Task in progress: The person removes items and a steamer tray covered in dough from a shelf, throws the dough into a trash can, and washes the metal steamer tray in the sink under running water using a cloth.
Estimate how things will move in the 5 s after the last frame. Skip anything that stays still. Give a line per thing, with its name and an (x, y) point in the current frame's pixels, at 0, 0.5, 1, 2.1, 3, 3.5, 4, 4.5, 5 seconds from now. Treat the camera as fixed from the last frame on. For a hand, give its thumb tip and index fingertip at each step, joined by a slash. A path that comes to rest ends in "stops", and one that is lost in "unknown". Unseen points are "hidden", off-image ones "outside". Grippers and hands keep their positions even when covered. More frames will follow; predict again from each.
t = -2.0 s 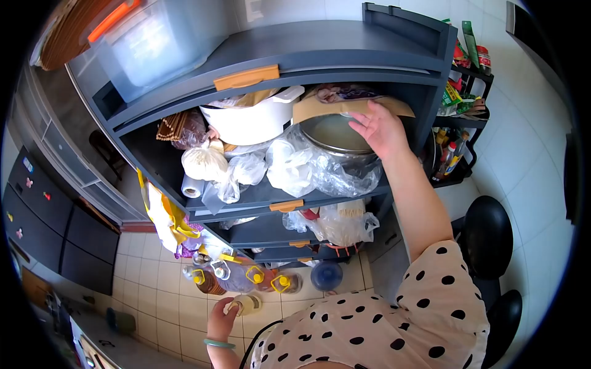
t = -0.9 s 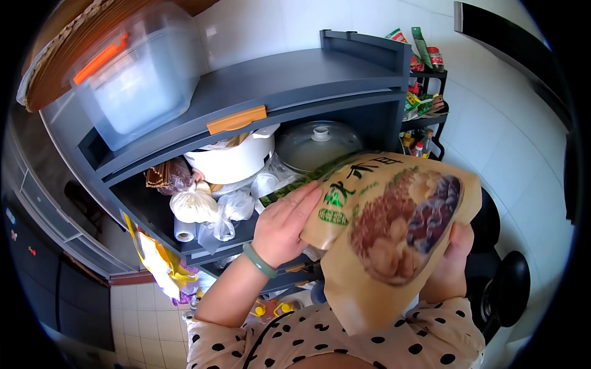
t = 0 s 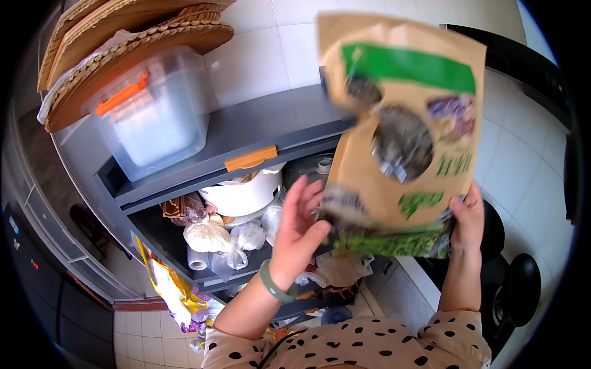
brown and green pouch of wood ear mushrooms: (402, 143) (342, 12) (277, 34) (247, 58) (255, 65) stops
yellow pouch of dried mushrooms: (240, 178) (240, 178) (240, 178) (240, 178) (240, 178) (240, 178) (244, 175) (245, 201) (262, 202)
left hand: (326, 224)/(304, 177) (241, 282)/(233, 265) (211, 318)/(207, 310) (226, 327)/(227, 321) unknown
right hand: (451, 197)/(454, 170) (373, 31)/(379, 20) (306, 32)/(303, 26) (277, 58)/(268, 41) unknown

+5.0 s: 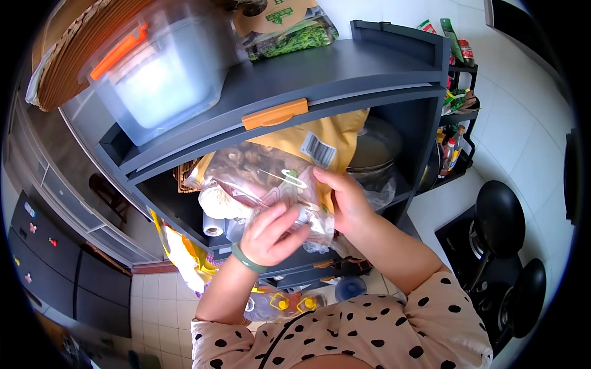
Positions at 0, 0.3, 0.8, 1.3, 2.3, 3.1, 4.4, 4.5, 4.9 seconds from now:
yellow pouch of dried mushrooms: (286, 166) (348, 185) (456, 218) (468, 54) outside outside (348, 45) stops
left hand: (294, 229)/(302, 231) (285, 263)/(288, 283) (314, 280)/(313, 278) (303, 284)/(300, 279) (257, 299)/(246, 287) (261, 298)/(253, 286) (263, 279)/(256, 269) stops
right hand: (321, 169)/(309, 160) (392, 213)/(378, 203) (495, 270)/(490, 236) (534, 110)/(519, 95) (361, 15)/(364, 2) outside (382, 13)/outside (395, 42)/(391, 17) (337, 205)/(328, 199)

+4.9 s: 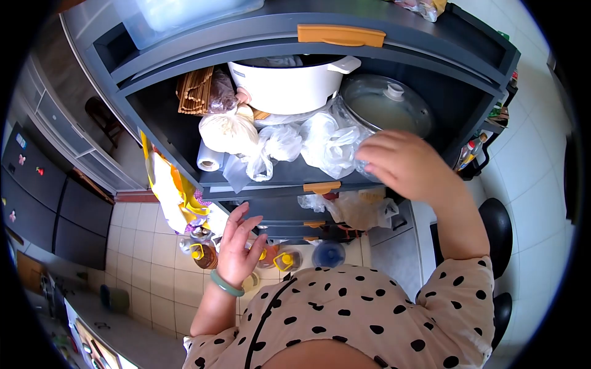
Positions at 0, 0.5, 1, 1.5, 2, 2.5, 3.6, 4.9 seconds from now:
bundle of brown reed sticks: (194, 91) (194, 91) (194, 91) (194, 91) (204, 81) (171, 143) (202, 236) (180, 269)
clear bag of red beans: (222, 92) (222, 92) (222, 92) (222, 92) (222, 92) (222, 92) (222, 92) (217, 110)
left hand: (263, 236)/(259, 219) (254, 200)/(253, 178) (292, 190)/(298, 167) (291, 117)/(291, 82) (206, 89)/(196, 69) (145, 202)/(140, 188) (223, 279)/(207, 257) (202, 306)/(192, 291)
right hand: (374, 168)/(366, 158) (343, 204)/(336, 195) (365, 229)/(359, 218) (387, 238)/(383, 225) (397, 242)/(394, 231) (362, 242)/(352, 224) (239, 178)/(229, 150) (208, 98)/(212, 78)

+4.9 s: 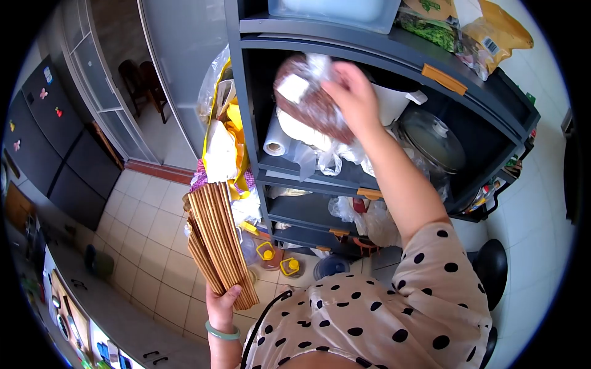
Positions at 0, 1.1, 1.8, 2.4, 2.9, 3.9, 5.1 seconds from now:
bundle of brown reed sticks: (220, 244) (268, 217) (254, 228) (222, 238) (243, 222) (289, 210) (507, 55)
clear bag of red beans: (312, 100) (514, 81) (421, 29) stops
small clear bag of dark dried food: hidden (300, 79) (300, 79) (288, 88) (282, 91) (456, 41) (455, 42)
left hand: (238, 287)/(227, 270) (277, 263)/(266, 243) (263, 270)/(253, 250) (236, 277)/(226, 262) (249, 267)/(244, 251) (292, 259)/(285, 238) (283, 232)/(289, 208)
right hand: (323, 85)/(328, 70) (548, 90)/(544, 71) (341, 95)/(329, 79) (301, 82)/(292, 76) (317, 99)/(296, 84) (469, 64)/(466, 40) (539, 108)/(546, 88)

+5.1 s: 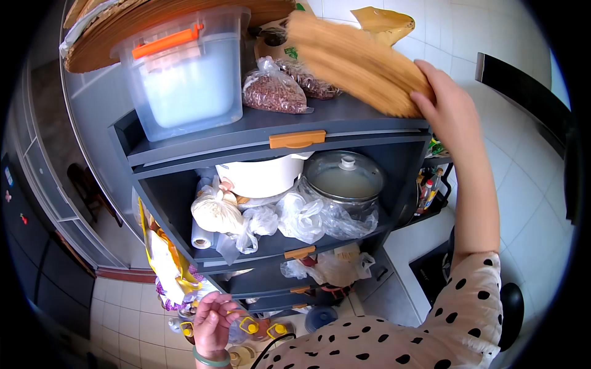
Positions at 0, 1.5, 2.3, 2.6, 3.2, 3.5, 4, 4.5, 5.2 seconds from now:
bundle of brown reed sticks: (360, 66) (363, 91) stops
knotted plastic bag of pale flour: (217, 212) (220, 217) (198, 236) (213, 253) (231, 233) (223, 226) (217, 243) (238, 245) (275, 247)
left hand: (213, 313)/(215, 293) (212, 202)/(207, 195) (163, 218)/(194, 197) (173, 225)/(187, 215) (194, 203)/(231, 189) (190, 200)/(219, 185) (180, 220)/(207, 198) (215, 232)/(235, 207) (273, 204)/(251, 191)
right hand: (420, 95)/(420, 66) (402, 221)/(398, 210) (366, 247)/(360, 242) (359, 250)/(355, 245) (362, 259)/(359, 254) (363, 262)/(358, 258) (355, 270)/(351, 266) (297, 287)/(277, 281) (366, 188)/(362, 176)

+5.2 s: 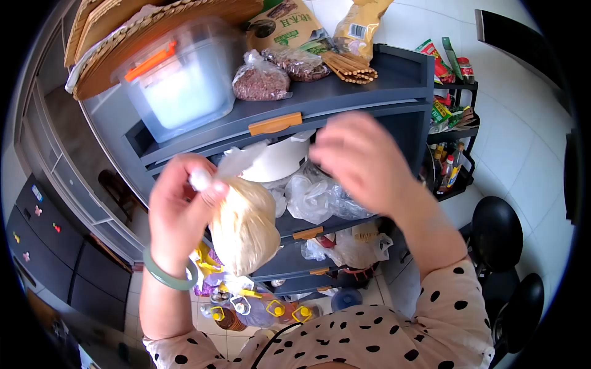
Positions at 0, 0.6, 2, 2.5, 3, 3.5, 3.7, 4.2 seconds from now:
bundle of brown reed sticks: (349, 67) (361, 56) (368, 66) stops
knotted plastic bag of pale flour: (244, 224) (270, 76) (328, 76) stops
bundle of light tan reed sticks: (233, 184) (233, 184) (233, 184) (236, 182) (225, 188) (191, 231) (218, 243) (222, 280)
white electric cooking pot: (275, 161) (275, 161) (275, 161) (265, 161) (266, 152) (256, 162) (264, 161) (264, 161)
left hand: (225, 186)/(209, 176) (262, 17)/(253, 20) (208, 199)/(205, 191) (233, 192)/(220, 179) (206, 197)/(205, 194) (169, 280)/(166, 276) (198, 298)/(193, 296) (220, 302)/(216, 284)
right hand: (332, 166)/(322, 154) (398, 55)/(388, 41) (398, 61)/(399, 37) (281, 173)/(270, 160) (267, 152)/(268, 134) (256, 187)/(246, 171) (233, 259)/(227, 242) (222, 287)/(217, 283)

